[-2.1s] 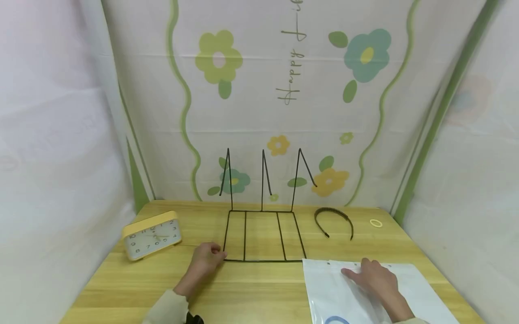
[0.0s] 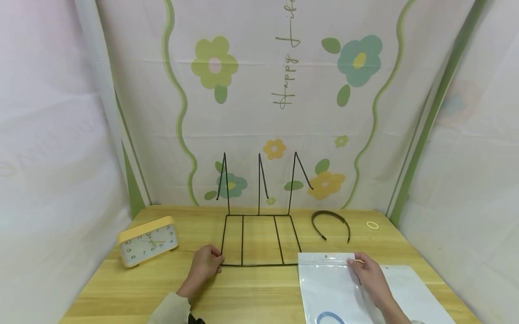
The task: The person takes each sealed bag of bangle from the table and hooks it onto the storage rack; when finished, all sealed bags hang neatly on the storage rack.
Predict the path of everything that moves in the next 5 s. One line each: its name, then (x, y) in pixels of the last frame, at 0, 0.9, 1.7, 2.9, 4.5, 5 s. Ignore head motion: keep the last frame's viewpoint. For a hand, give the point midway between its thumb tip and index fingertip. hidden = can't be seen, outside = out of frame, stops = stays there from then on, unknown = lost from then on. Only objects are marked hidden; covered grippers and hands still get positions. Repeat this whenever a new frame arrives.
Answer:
sealed bag with blue bangle: (331, 292) (309, 281) (262, 259) (234, 237) (224, 235) (226, 227)
right hand: (351, 263) (338, 244) (288, 224) (256, 203) (245, 194) (245, 185)

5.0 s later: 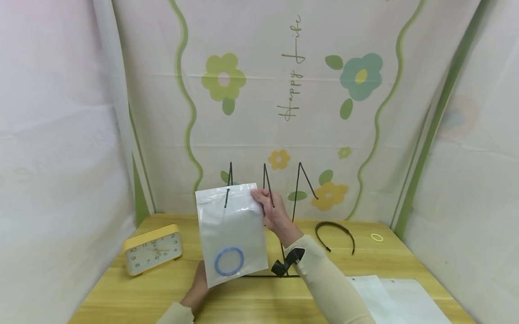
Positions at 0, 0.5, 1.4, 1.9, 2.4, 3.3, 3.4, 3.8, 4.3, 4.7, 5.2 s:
sealed bag with blue bangle: (232, 234) (231, 223) (234, 198) (232, 197) stops
sealed bag with white bangle: (374, 298) (374, 298) (374, 298) (374, 298) (374, 298) (374, 298) (374, 298) (374, 298) (374, 298) (374, 298) (351, 298)
right hand: (251, 193) (251, 186) (254, 176) (250, 174) (250, 171) (303, 220) (313, 227) (337, 258) (378, 286) (374, 294) (375, 289)

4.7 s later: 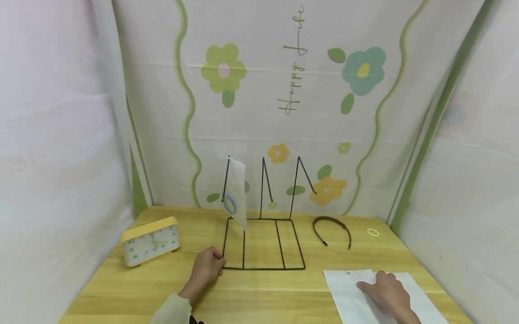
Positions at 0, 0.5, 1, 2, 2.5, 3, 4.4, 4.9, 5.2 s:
sealed bag with white bangle: (358, 300) (357, 299) (361, 299) (359, 295) (353, 290) (336, 281) (272, 240) (271, 234) (270, 237)
right hand: (370, 288) (370, 283) (380, 277) (381, 269) (377, 259) (359, 244) (297, 206) stops

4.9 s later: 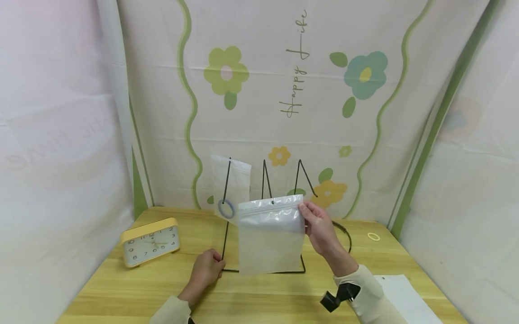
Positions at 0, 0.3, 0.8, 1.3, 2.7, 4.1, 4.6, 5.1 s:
sealed bag with white bangle: (271, 236) (270, 239) (265, 222) (264, 211) (263, 194) (262, 189) stops
right hand: (296, 206) (296, 206) (292, 195) (288, 184) (285, 168) (308, 209) (336, 238) (381, 261)

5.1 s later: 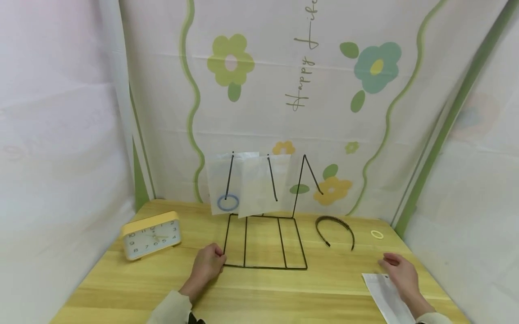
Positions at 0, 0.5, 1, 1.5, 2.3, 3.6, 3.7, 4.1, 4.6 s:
sealed bag with pinkish-brown bangle: (390, 301) (390, 301) (390, 301) (390, 301) (394, 299) (380, 297) (379, 294) (376, 288) (367, 266)
right hand: (386, 261) (404, 272) (410, 277) (408, 283) (412, 279) (394, 255) (394, 254) (386, 247) (387, 238)

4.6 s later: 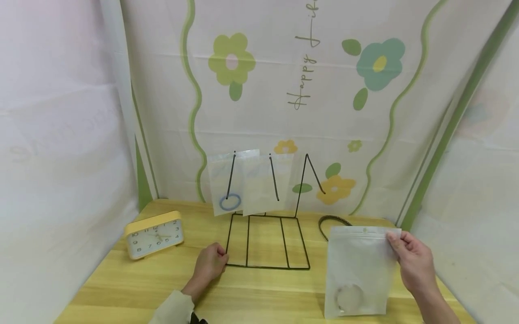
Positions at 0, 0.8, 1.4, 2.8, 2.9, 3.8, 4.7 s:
sealed bag with pinkish-brown bangle: (359, 272) (346, 248) (325, 228) (309, 209) (308, 205) (305, 191) (303, 185)
right hand: (391, 238) (377, 218) (354, 195) (332, 177) (331, 175) (329, 166) (325, 163)

